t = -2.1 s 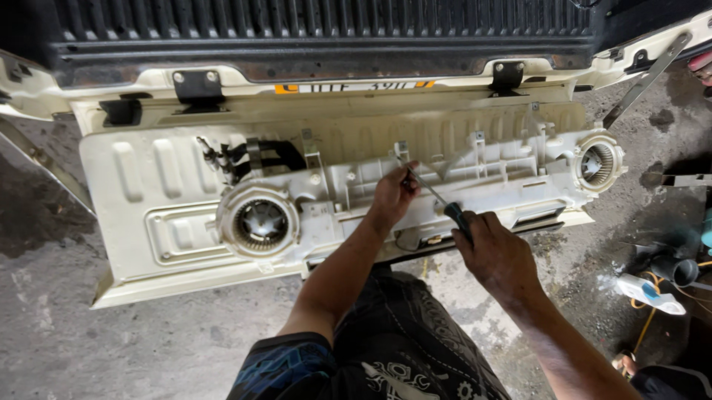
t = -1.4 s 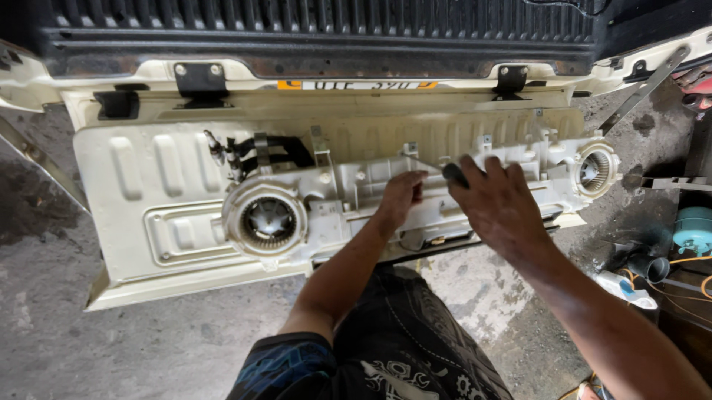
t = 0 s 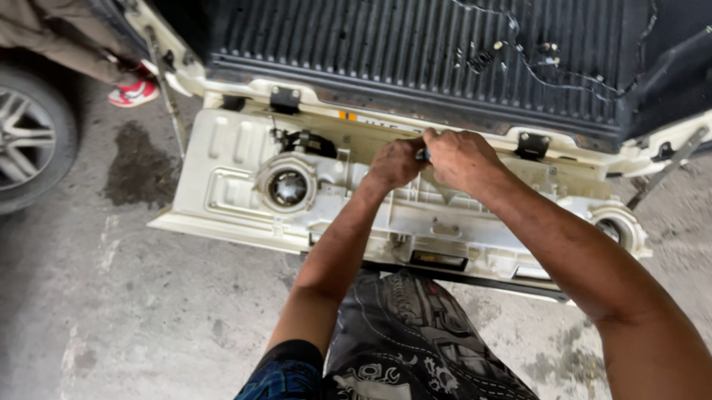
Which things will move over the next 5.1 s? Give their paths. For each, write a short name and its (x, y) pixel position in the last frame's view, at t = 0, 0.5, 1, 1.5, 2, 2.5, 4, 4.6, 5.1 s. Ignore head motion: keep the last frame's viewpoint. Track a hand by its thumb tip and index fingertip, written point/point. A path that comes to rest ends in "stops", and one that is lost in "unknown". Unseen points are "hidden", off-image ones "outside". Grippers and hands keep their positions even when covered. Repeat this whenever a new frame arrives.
long screwdriver with dark green handle: (423, 154) (419, 145) (417, 147) (410, 144) (418, 157) (413, 148) (458, 243) (495, 285) (518, 245)
left hand: (429, 160)/(430, 136) (385, 153)/(385, 143) (263, 209)/(269, 209) (256, 203)/(262, 195) (272, 188)/(278, 183) (274, 191)/(279, 188) (382, 166)/(386, 175) (430, 212)/(432, 220) (464, 200)/(468, 207)
right hand: (440, 160)/(446, 140) (430, 132)/(439, 119) (421, 132)/(426, 115) (417, 135)/(424, 104) (425, 138)/(441, 115) (413, 123)/(440, 108) (483, 270)/(485, 253) (523, 311)/(520, 301) (528, 271)/(538, 258)

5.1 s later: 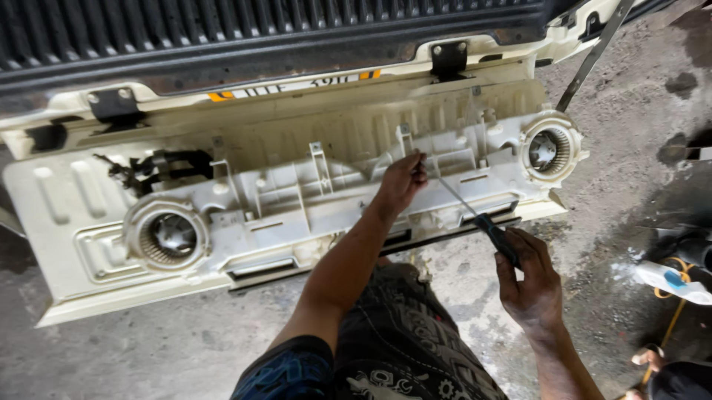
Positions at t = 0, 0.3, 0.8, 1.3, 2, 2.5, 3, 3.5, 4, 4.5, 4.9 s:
long screwdriver with dark green handle: (482, 221) (482, 189) (469, 165) (450, 111) (451, 125) (451, 127) (455, 127) (452, 129) (450, 132) (450, 131) (444, 134)
left hand: (417, 153)/(423, 160) (435, 145)/(441, 149) (429, 142)/(439, 149) (393, 172)/(396, 168) (357, 164)/(357, 162) (348, 169)/(348, 167) (348, 169)/(346, 166) (349, 168)/(349, 166) stops
right hand: (498, 253)/(508, 235) (498, 217)/(505, 203) (483, 182)/(479, 169) (452, 110)/(466, 74) (454, 107)/(469, 91) (454, 115)/(458, 92) (458, 123)/(448, 71) (458, 114)/(459, 77) (449, 112)/(471, 76) (449, 112)/(479, 87) (437, 120)/(457, 82)

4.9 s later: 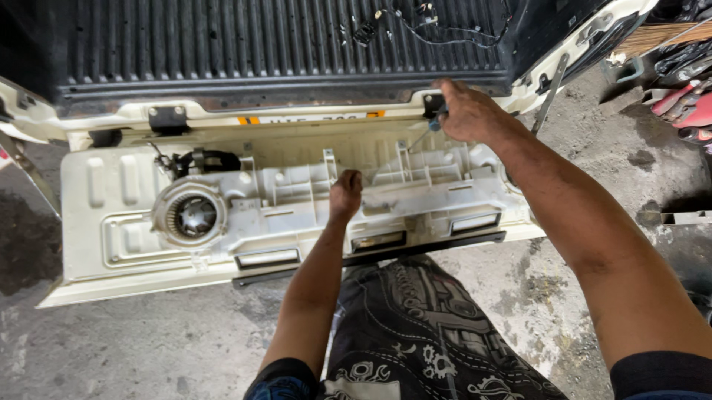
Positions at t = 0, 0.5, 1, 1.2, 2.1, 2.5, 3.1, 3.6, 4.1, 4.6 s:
long screwdriver with dark green handle: (434, 124) (436, 119) (435, 112) (440, 111) (574, 164) (586, 167) (557, 136) (521, 129) (505, 118) (528, 104)
left hand: (358, 175)/(358, 175) (360, 176)/(359, 175) (357, 174)/(356, 175) (352, 172)/(351, 176) (466, 147)/(471, 152) (478, 154)/(483, 158) (473, 154)/(483, 151) (473, 155)/(484, 152) (500, 141)/(486, 133) (526, 120)/(521, 85)
right hand: (428, 110)/(440, 86) (434, 103)/(457, 85) (429, 114)/(444, 96) (441, 115)/(452, 101) (615, 178)/(612, 163) (635, 165)/(619, 165) (591, 151)/(584, 133) (543, 139)/(535, 128) (521, 121)/(517, 115) (525, 110)/(540, 106)

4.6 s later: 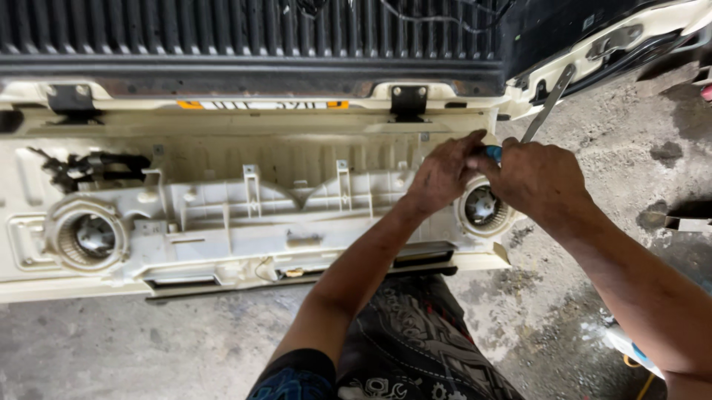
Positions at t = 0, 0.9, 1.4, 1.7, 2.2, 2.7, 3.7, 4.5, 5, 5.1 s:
long screwdriver with dark green handle: (487, 153) (477, 158) (466, 160) (468, 150) (475, 174) (465, 179) (464, 183) stops
left hand: (483, 171)/(482, 126) (478, 167)/(492, 112) (455, 174)/(451, 125) (359, 158)/(352, 137) (300, 54)/(300, 45) (308, 24)/(311, 21) (290, 3)/(296, 3) (309, 4)/(313, 6) (329, 2)/(330, 4) outside
right hand: (476, 166)/(505, 156) (482, 169)/(502, 160) (484, 161)/(491, 148) (484, 152)/(497, 131) (484, 170)/(504, 174) (469, 187)/(488, 188) (470, 192)/(487, 188) (468, 202)/(481, 189) stops

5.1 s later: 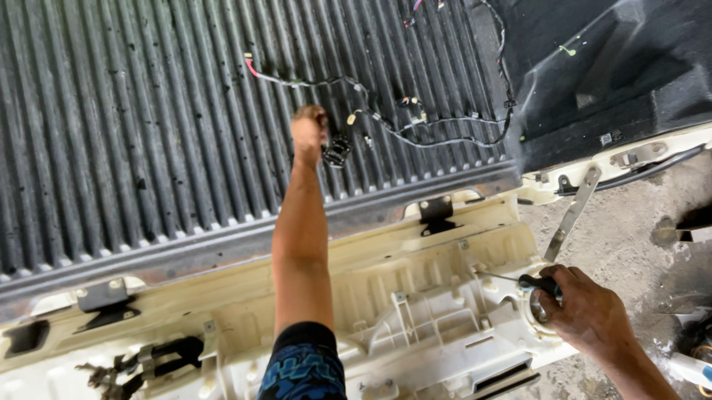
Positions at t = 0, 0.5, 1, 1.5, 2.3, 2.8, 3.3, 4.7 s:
long screwdriver with dark green handle: (525, 281) (524, 284) (518, 271) (544, 332) outside outside (629, 398) (590, 359)
left hand: (322, 108)/(325, 110) (366, 132)/(364, 134) (367, 136)/(365, 141) (406, 283)/(409, 276) (514, 353)/(519, 353) (514, 334)/(517, 343) (508, 321)/(512, 322) (491, 321)/(506, 321)
right hand: (543, 300)/(545, 285) (537, 293)/(550, 287) (531, 271)/(553, 280) (576, 349)/(584, 337) outside outside outside outside/(605, 365)

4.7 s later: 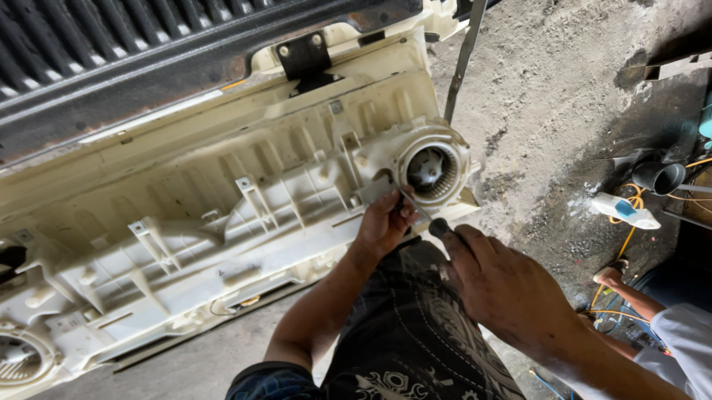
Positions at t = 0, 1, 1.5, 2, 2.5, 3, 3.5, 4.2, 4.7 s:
long screwdriver with dark green handle: (438, 228) (427, 209) (429, 214) (423, 219) (424, 222) hidden hidden hidden hidden
left hand: (393, 189)/(409, 190) (360, 184)/(367, 174) (408, 197)/(408, 185) (399, 206)/(406, 188) (390, 205)/(399, 194) (383, 181)/(389, 172) (351, 223)/(356, 206) (360, 216)/(365, 209) (347, 218)/(351, 210)
right hand: (451, 276)/(451, 234) (428, 242)/(441, 197) (437, 265)/(449, 217) (437, 275)/(458, 249) (424, 266)/(434, 225) (437, 215)/(422, 179) (419, 209)/(397, 171) (430, 198)/(418, 169) (409, 162)/(411, 136)

